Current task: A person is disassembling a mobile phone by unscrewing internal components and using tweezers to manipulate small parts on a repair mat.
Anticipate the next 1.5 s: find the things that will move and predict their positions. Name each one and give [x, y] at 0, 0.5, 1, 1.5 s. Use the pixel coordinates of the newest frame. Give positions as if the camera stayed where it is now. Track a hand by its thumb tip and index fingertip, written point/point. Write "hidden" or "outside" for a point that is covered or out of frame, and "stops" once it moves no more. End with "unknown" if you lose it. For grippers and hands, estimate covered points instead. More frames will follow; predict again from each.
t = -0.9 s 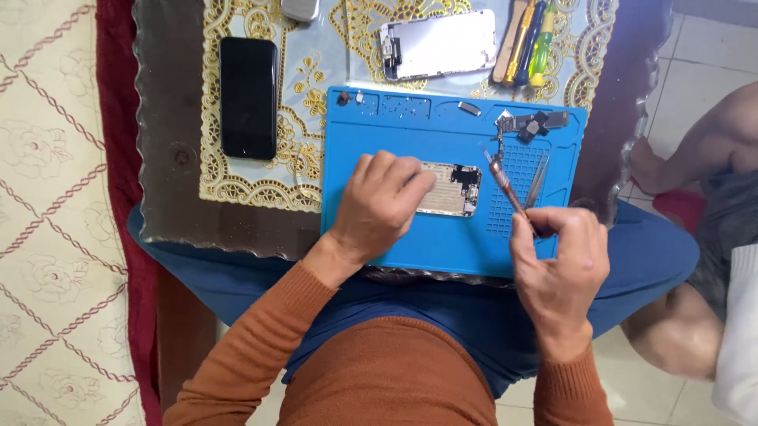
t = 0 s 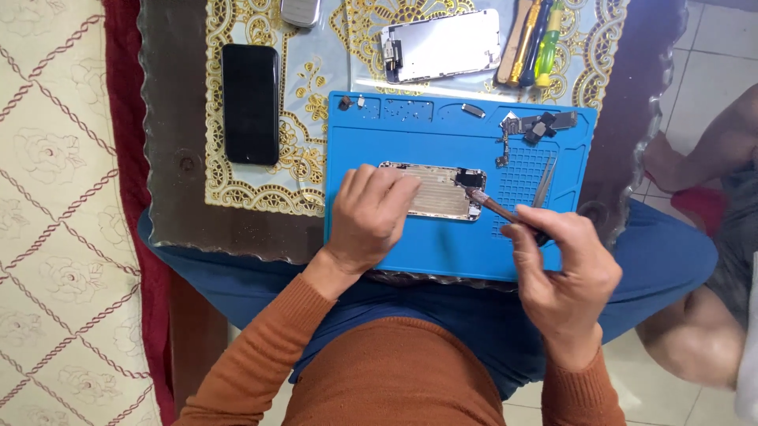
brown precision screwdriver: [497, 209] [481, 208] [481, 207] [477, 177]
left hand: [405, 184]/[414, 182] [418, 185]/[418, 187] [419, 177]/[426, 182] [401, 136]/[404, 136]
right hand: [509, 229]/[526, 207] [496, 218]/[494, 209] [504, 235]/[510, 218] [494, 201]/[501, 179]

